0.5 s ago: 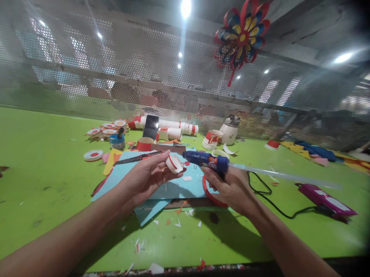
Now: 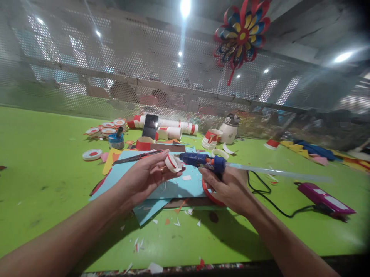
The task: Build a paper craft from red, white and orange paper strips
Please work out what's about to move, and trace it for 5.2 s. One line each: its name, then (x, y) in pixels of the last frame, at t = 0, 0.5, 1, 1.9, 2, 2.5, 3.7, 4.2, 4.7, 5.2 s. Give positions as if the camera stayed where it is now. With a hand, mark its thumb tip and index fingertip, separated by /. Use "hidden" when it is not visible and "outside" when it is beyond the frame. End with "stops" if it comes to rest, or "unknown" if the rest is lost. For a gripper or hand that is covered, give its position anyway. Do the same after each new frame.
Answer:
white paper cup base with red stripe: (173, 162) (173, 162) (174, 163) (173, 162) (173, 162) (173, 163) (162, 155) (165, 158) (166, 160) (167, 161)
blue hot glue gun: (205, 162) (205, 162) (205, 162) (207, 161) (208, 161) (230, 146) (224, 158) stops
left hand: (171, 154)/(179, 157) (170, 153)/(178, 156) (172, 154)/(179, 158) (172, 154)/(179, 157) (171, 154)/(179, 157) (170, 154)/(177, 157) (156, 147)/(162, 149) (161, 150)/(167, 152) (162, 151)/(168, 154) (163, 152)/(169, 155)
right hand: (200, 169)/(204, 180) (200, 169)/(205, 181) (200, 170)/(210, 185) (203, 167)/(212, 185) (203, 167)/(214, 186) (222, 149)/(226, 155) (185, 180)/(189, 181) (190, 180)/(191, 183) unknown

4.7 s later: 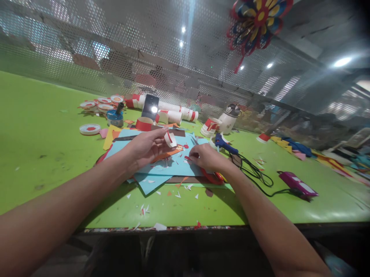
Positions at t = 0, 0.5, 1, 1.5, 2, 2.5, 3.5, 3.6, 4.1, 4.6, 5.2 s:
white paper cup base with red stripe: (171, 139) (171, 140) (172, 141) (171, 141) (177, 144) (181, 147) (180, 145) (178, 143) (181, 143) stops
short red paper strip: hidden hidden hidden hidden (197, 142) (195, 146) (188, 140) (189, 141) (188, 144) (190, 146) (195, 140)
left hand: (168, 131)/(173, 133) (168, 131)/(175, 135) (169, 132)/(174, 135) (168, 132)/(174, 134) (173, 136)/(180, 138) (179, 139)/(185, 140) (176, 136)/(184, 139) (175, 133)/(183, 137) (180, 132)/(188, 138) (184, 135)/(191, 138) (180, 135)/(186, 139)

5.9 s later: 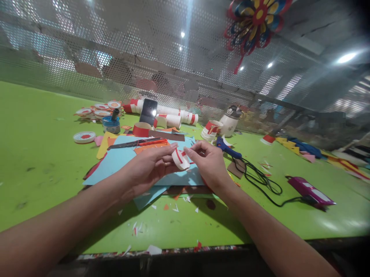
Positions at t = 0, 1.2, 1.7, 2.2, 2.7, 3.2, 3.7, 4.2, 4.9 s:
white paper cup base with red stripe: (180, 159) (180, 159) (182, 161) (181, 162) (177, 158) (180, 169) (183, 162) (177, 150) (175, 147)
short red paper strip: (184, 153) (185, 153) (186, 154) (186, 154) (186, 155) (189, 171) (193, 168) (187, 155) (184, 154)
left hand: (179, 147)/(187, 151) (180, 146)/(188, 151) (181, 147)/(188, 153) (181, 148)/(188, 155) (179, 143)/(187, 150) (184, 150)/(190, 165) (183, 150)/(192, 156) (175, 140)/(182, 145) (172, 136)/(182, 143)
right hand: (185, 148)/(191, 155) (188, 146)/(191, 155) (185, 157)/(187, 158) (183, 157)/(185, 157) (199, 144)/(196, 141) (186, 158)/(182, 161) (187, 154)/(186, 157) (213, 139)/(213, 146) (228, 155)/(227, 149)

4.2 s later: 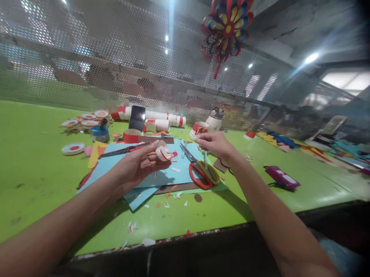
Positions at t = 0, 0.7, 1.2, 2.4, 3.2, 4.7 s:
blue hot glue gun: (206, 146) (208, 145) (211, 140) (200, 143) (188, 157) (192, 157)
short red paper strip: (172, 157) (170, 157) (172, 156) (166, 161) (168, 159) (171, 161)
right hand: (195, 141)/(197, 147) (213, 153)/(212, 148) (211, 147)/(214, 142) (199, 154)/(198, 160) (191, 167)/(192, 170) (194, 166)/(201, 175)

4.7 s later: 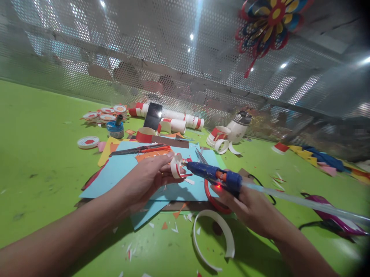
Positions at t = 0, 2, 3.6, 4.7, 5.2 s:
white paper cup base with red stripe: (178, 167) (178, 166) (172, 159) (177, 165) (177, 166)
blue hot glue gun: (216, 176) (259, 148) (253, 147) (250, 141) (245, 150)
short red paper strip: (186, 175) (187, 174) (182, 168) (186, 176) (185, 176)
left hand: (177, 155)/(191, 161) (178, 154)/(188, 160) (173, 149)/(183, 154) (178, 153)/(188, 159) (179, 155)/(187, 159)
right hand: (216, 187)/(222, 198) (249, 150)/(249, 152) (247, 152)/(249, 150) (244, 145)/(245, 145) (238, 154)/(240, 152)

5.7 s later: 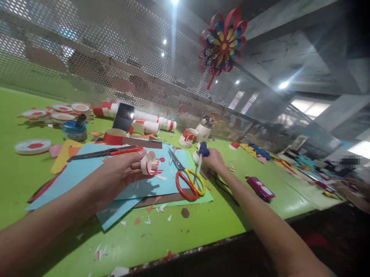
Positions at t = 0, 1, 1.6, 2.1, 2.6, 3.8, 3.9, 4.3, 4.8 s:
white paper cup base with red stripe: (149, 164) (149, 163) (148, 160) (152, 163) (155, 167) (158, 173) stops
short red paper strip: (157, 172) (157, 171) (159, 169) (163, 173) (166, 175) (167, 179) stops
left hand: (149, 153)/(158, 158) (148, 152)/(158, 158) (145, 149)/(156, 151) (149, 153)/(160, 152) (151, 158)/(164, 160) (154, 161)/(166, 164) (155, 161)/(166, 163) stops
right hand: (202, 156)/(206, 154) (207, 160)/(206, 155) (168, 159)/(170, 173) (173, 159)/(174, 165) (170, 161)/(169, 165) (171, 164)/(172, 173) stops

